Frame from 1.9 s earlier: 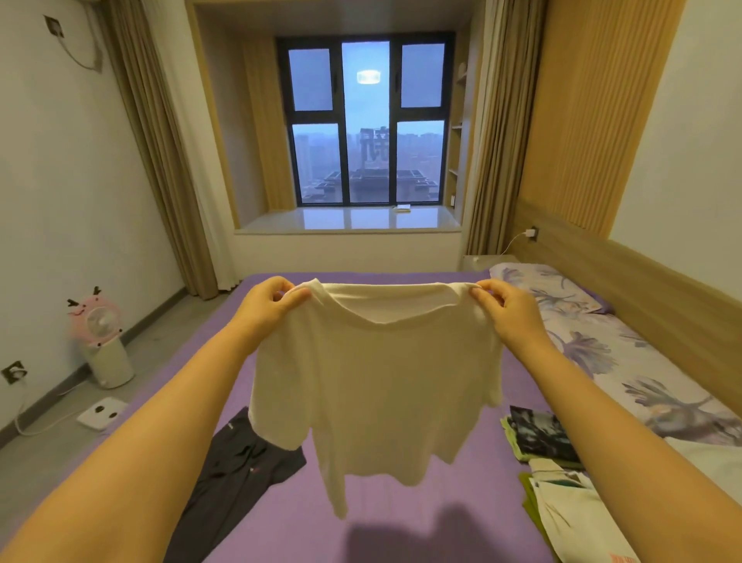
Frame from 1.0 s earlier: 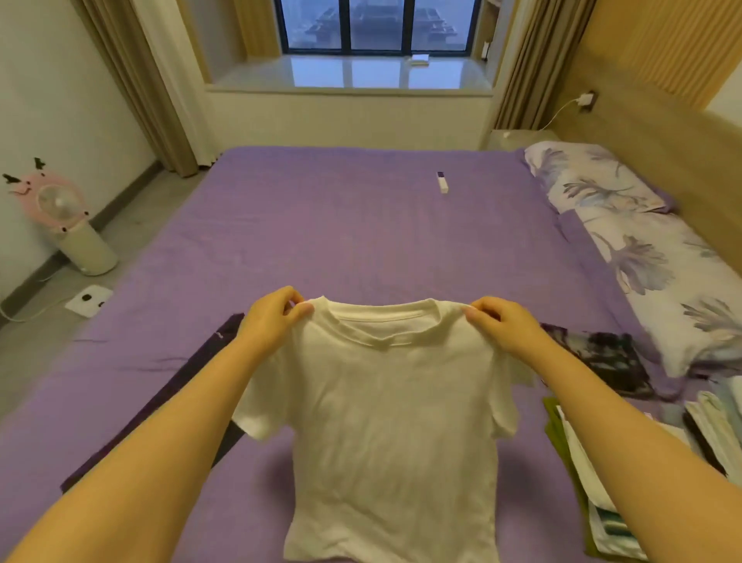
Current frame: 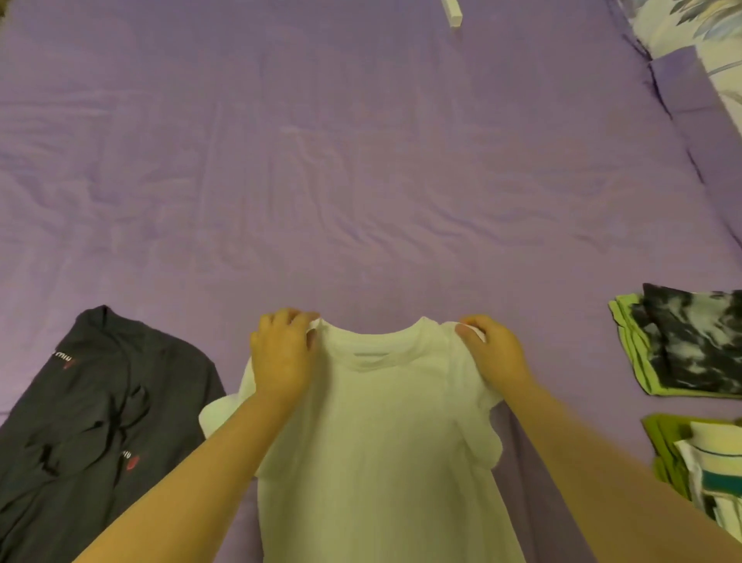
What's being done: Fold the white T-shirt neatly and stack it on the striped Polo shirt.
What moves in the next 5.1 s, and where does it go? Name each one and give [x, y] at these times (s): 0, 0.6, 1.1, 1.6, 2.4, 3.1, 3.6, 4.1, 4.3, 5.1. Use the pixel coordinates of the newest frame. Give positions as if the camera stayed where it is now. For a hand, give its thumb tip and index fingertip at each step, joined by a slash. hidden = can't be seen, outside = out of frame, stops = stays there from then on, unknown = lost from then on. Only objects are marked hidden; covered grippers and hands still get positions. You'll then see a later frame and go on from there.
white T-shirt: [377, 459] [422, 460] [431, 460] [368, 446] [383, 442] [375, 452] [333, 473] [364, 456] [373, 446] [385, 524]
left hand: [306, 329]/[311, 313] [453, 336]/[457, 321] [443, 315]/[441, 304] [446, 378]/[441, 351] [316, 318]/[312, 313] [252, 420]/[247, 390] [203, 395]/[198, 383] [197, 386]/[188, 390] [197, 414]/[178, 396] outside
right hand: [460, 325]/[456, 325] [513, 363]/[523, 370] [531, 350]/[533, 349] [511, 393]/[509, 361] [427, 315]/[423, 311] [276, 365]/[269, 346] [274, 336]/[271, 341] [237, 441]/[244, 390] [248, 442]/[255, 387] outside/[329, 536]

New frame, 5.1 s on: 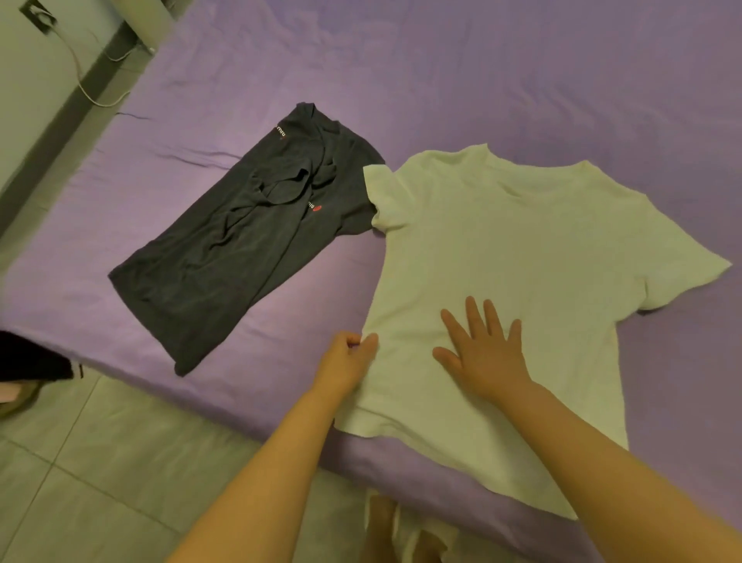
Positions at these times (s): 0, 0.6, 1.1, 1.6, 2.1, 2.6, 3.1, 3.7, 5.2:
white T-shirt: [504, 302] [490, 315] [485, 321] [501, 329] [501, 329] [498, 294] [498, 263] [514, 296] [476, 289]
left hand: [374, 338]/[365, 347] [417, 383]/[420, 365] [541, 426]/[550, 418] [522, 442]/[537, 425] [535, 451]/[531, 434] [617, 304]/[612, 294] [653, 205]/[646, 235] [582, 176]/[580, 206] [440, 184]/[443, 180]
right hand: [437, 346]/[446, 308] [560, 427]/[545, 382] [624, 469]/[622, 471] [646, 514]/[655, 521] [632, 470]/[630, 450] [685, 299]/[706, 304] [684, 258]/[707, 242] [603, 260]/[603, 227] [477, 223]/[474, 215]

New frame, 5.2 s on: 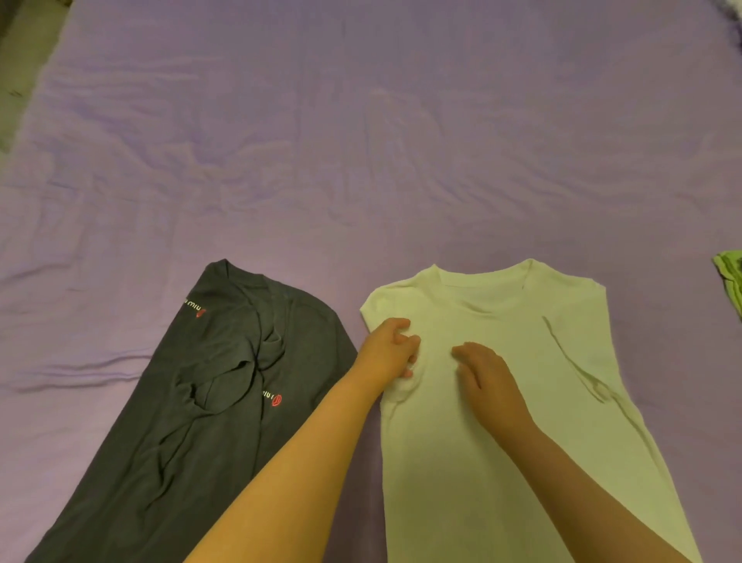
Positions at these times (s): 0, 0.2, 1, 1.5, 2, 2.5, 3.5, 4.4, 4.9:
white T-shirt: [493, 447] [499, 426] [520, 458] [524, 451] [532, 445] [513, 392] [492, 357] [514, 351] [503, 353]
left hand: [413, 337]/[409, 322] [410, 343]/[411, 325] [500, 539]/[504, 529] outside outside [480, 375]/[470, 384] [516, 332]/[520, 324] [425, 359]/[443, 342] [364, 350]/[361, 324]
right hand: [465, 365]/[453, 349] [470, 400]/[469, 364] [557, 550]/[531, 505] outside outside/[586, 551] [555, 370]/[563, 370] [562, 337]/[553, 321] [456, 354]/[453, 316] [392, 318]/[390, 286]

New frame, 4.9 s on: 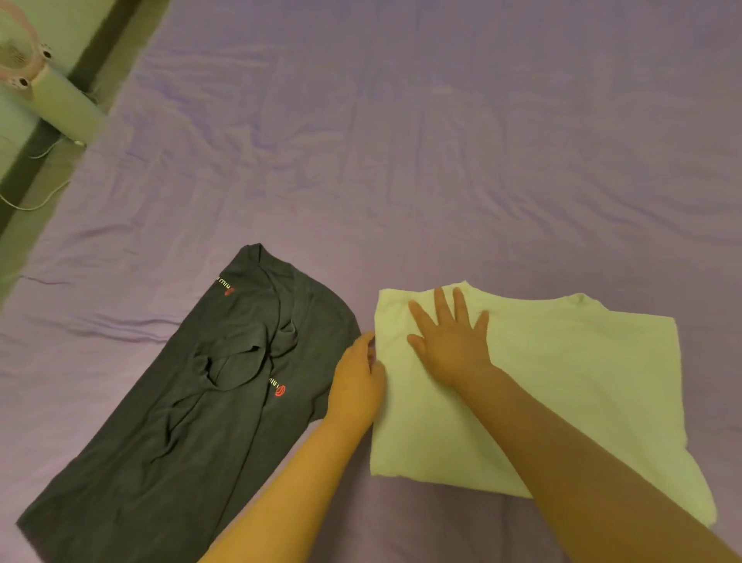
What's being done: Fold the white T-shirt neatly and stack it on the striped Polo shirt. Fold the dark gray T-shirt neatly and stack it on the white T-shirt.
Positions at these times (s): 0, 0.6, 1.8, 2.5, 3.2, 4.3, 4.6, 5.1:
white T-shirt: [527, 395] [539, 400] [586, 401] [650, 484] outside outside outside outside
left hand: [373, 360]/[376, 332] [400, 444]/[402, 446] [573, 423]/[541, 384] [654, 467]/[628, 435] outside outside outside outside
right hand: [409, 332]/[415, 297] [377, 346]/[399, 310] [652, 385]/[672, 392] outside outside outside outside outside

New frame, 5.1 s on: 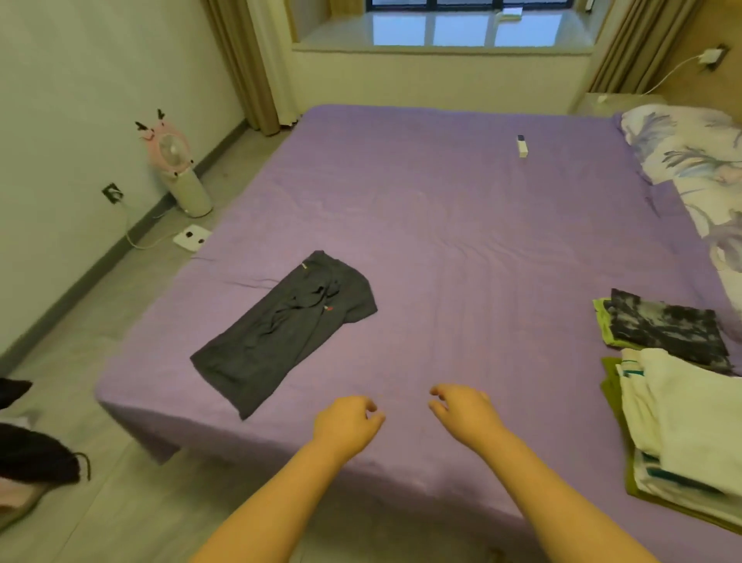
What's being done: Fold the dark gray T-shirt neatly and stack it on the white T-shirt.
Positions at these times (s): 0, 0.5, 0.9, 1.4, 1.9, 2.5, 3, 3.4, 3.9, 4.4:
dark gray T-shirt: [284, 331] [284, 331] [284, 331] [284, 331] [319, 327] [306, 292] [303, 211] [292, 165] [296, 273] [374, 355]
left hand: [381, 408]/[374, 406] [253, 369]/[255, 376] [270, 297]/[272, 304] [311, 267]/[310, 273] [331, 270]/[319, 268] [285, 230]/[290, 232] [248, 152]/[249, 149] [212, 95]/[215, 99] [233, 133]/[235, 145] [322, 254]/[322, 261]
right hand: [431, 395]/[430, 383] [312, 347]/[318, 340] [327, 291]/[332, 292] [349, 275]/[354, 271] [348, 279]/[355, 272] [363, 232]/[362, 236] [378, 132]/[375, 134] [411, 74]/[413, 72] [449, 143]/[454, 171] [470, 272]/[470, 285]

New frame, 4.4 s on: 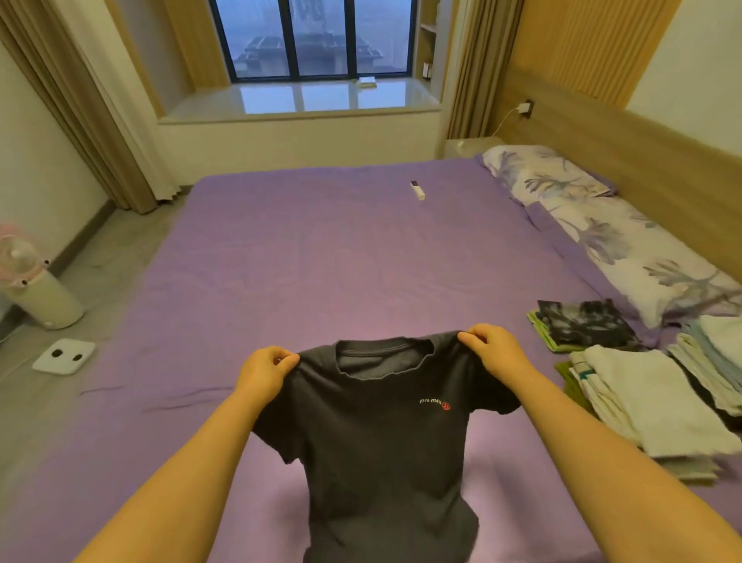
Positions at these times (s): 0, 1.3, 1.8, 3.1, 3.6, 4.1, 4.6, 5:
dark gray T-shirt: [385, 453] [363, 388] [370, 375] [371, 379] [358, 376] [353, 372] [358, 374] [362, 389]
left hand: [294, 354]/[293, 362] [305, 323]/[303, 329] [349, 322]/[355, 317] [347, 338]/[353, 347] [293, 337]/[285, 326] [287, 340]/[280, 344] [311, 333]/[310, 333] [317, 346]/[314, 338]
right hand: [460, 333]/[462, 345] [410, 320]/[408, 321] [408, 327]/[418, 325] [398, 343]/[395, 329] [319, 351]/[314, 343] [300, 364]/[298, 344] [330, 373]/[329, 360] [337, 391]/[334, 369]

